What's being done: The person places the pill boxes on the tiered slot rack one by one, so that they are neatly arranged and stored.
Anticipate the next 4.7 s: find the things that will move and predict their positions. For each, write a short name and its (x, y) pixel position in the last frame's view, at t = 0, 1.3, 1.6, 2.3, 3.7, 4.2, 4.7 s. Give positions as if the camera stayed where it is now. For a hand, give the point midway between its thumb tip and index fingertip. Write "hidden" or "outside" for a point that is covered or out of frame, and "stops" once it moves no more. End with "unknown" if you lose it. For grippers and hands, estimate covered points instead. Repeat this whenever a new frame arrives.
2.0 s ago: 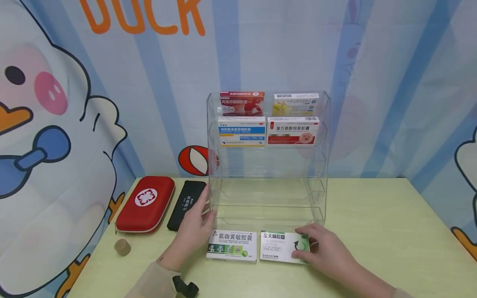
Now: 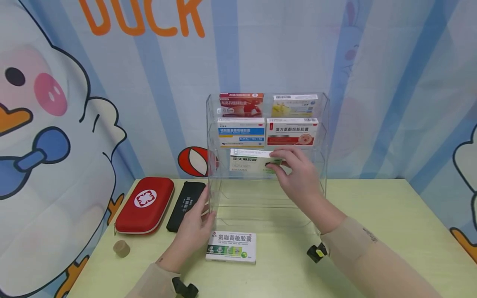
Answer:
white pill box with green ring logo: (256, 161) (240, 165) stops
right hand: (266, 160) (251, 161) (251, 161) (260, 173) (247, 230) (246, 237) (246, 240)

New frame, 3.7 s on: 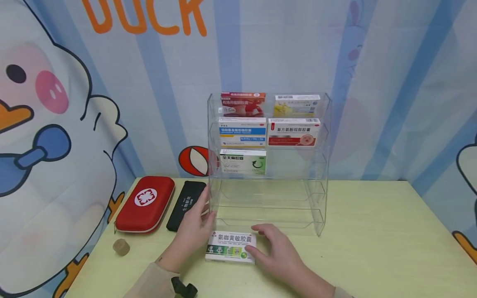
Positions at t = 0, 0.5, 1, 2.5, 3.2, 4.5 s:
white pill box with green picture strip: (231, 248) (231, 248) (233, 252) (285, 172) (303, 145) (295, 159)
right hand: (247, 231) (246, 237) (246, 240) (302, 170) (317, 145) (308, 153)

